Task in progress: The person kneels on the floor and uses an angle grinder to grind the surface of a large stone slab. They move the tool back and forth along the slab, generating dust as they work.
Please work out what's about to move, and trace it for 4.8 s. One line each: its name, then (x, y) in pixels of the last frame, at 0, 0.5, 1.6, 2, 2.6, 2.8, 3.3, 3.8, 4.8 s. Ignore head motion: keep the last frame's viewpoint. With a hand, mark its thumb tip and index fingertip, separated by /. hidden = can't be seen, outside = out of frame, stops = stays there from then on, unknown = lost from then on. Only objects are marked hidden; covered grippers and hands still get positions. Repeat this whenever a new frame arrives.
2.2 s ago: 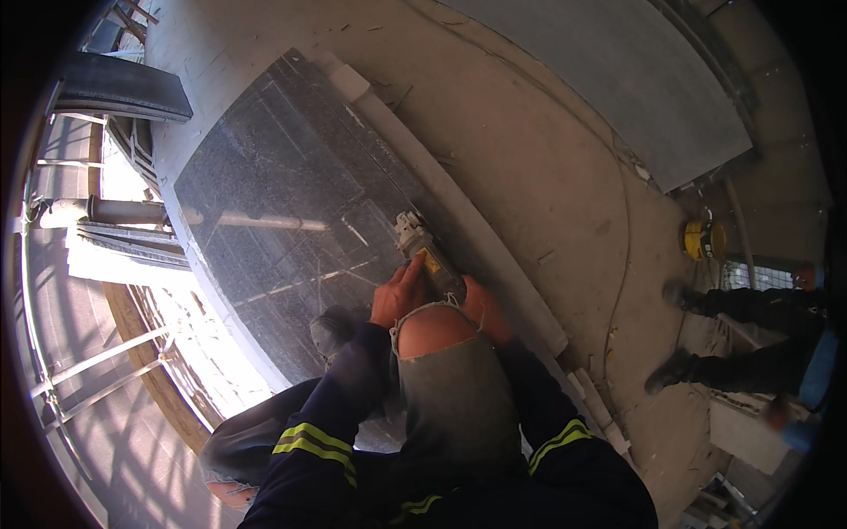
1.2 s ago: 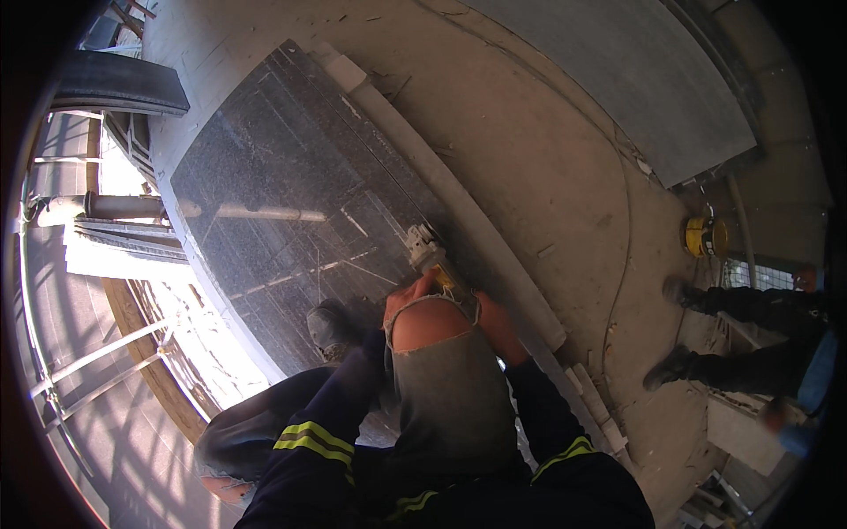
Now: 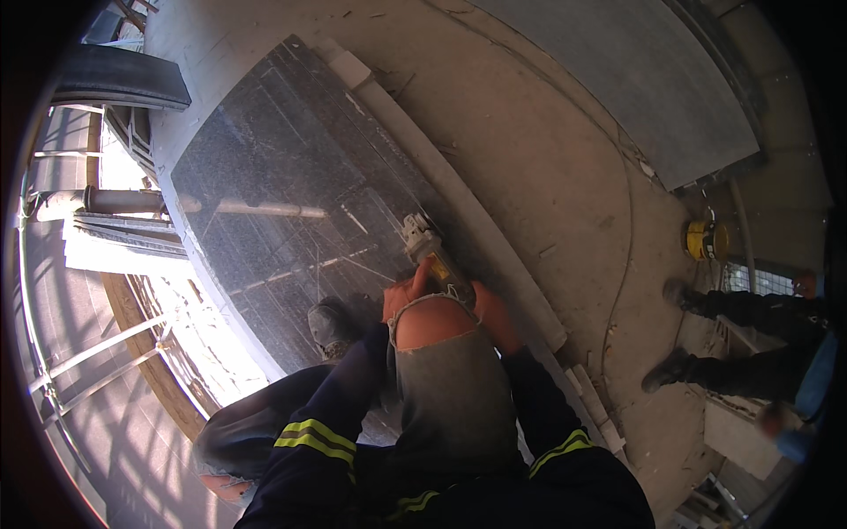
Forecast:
right hand: (459, 306)/(467, 282) (448, 301)/(463, 278) (466, 301)/(470, 283) (458, 302)/(466, 285) (461, 314)/(475, 290) (463, 315)/(475, 292) (467, 314)/(476, 295) (457, 303)/(467, 283) (469, 321)/(480, 301)

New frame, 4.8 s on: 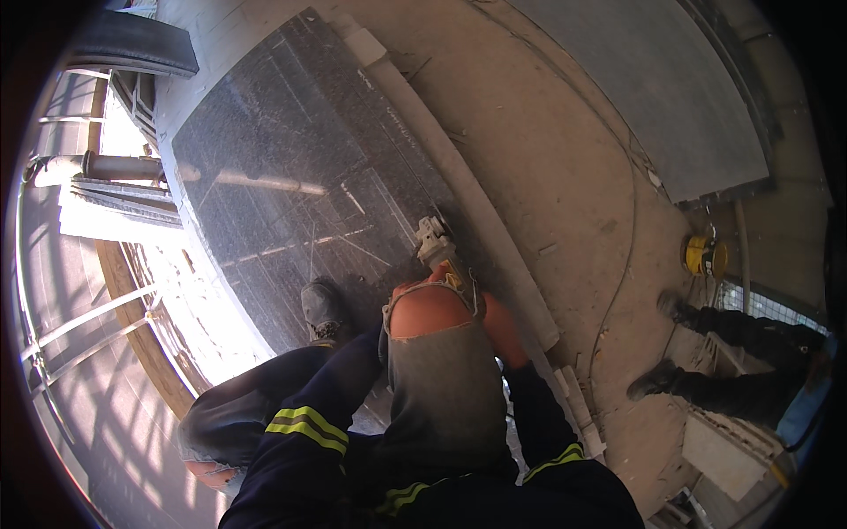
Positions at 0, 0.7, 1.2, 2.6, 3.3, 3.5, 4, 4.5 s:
yellow and gray angle grinder: (445, 261) (444, 262) (435, 247) (434, 252) (434, 246) (437, 250) (439, 255) (442, 258)
left hand: (442, 293)/(435, 263) (443, 299)/(438, 265) (434, 281)/(433, 246) (440, 287)/(435, 256) (439, 283)/(439, 246) (445, 287)/(443, 253) (445, 290)/(448, 259) (449, 295)/(448, 265)
right hand: (464, 313)/(477, 294) (462, 315)/(477, 299) (463, 292)/(468, 278) (451, 301)/(465, 285) (448, 297)/(463, 277) (455, 298)/(468, 284) (457, 304)/(471, 288) (457, 310)/(473, 292)

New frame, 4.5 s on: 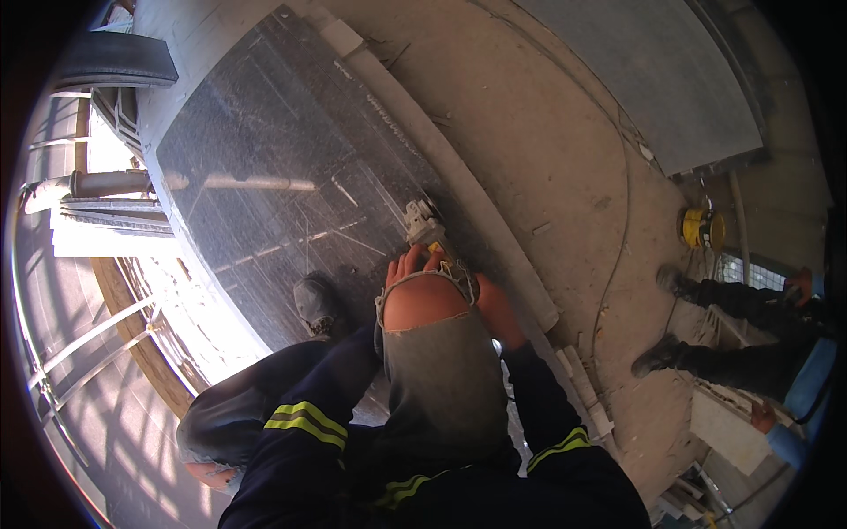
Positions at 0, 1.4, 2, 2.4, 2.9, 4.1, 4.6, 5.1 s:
yellow and gray angle grinder: (434, 245) (424, 237) (423, 231) (425, 234) (430, 238) (434, 247) (430, 243) (423, 239)
left hand: (444, 282)/(441, 251) (438, 272)/(436, 235) (424, 257)/(440, 231) (426, 260)/(442, 234) (428, 265)/(445, 238) (428, 272)/(450, 246) (425, 269)/(446, 241) (413, 255)/(443, 243)
right hand: (453, 297)/(469, 278) (444, 290)/(459, 263) (441, 288)/(457, 259) (446, 292)/(460, 262) (450, 295)/(464, 264) (454, 305)/(466, 279) (449, 300)/(463, 270) (430, 300)/(447, 277)

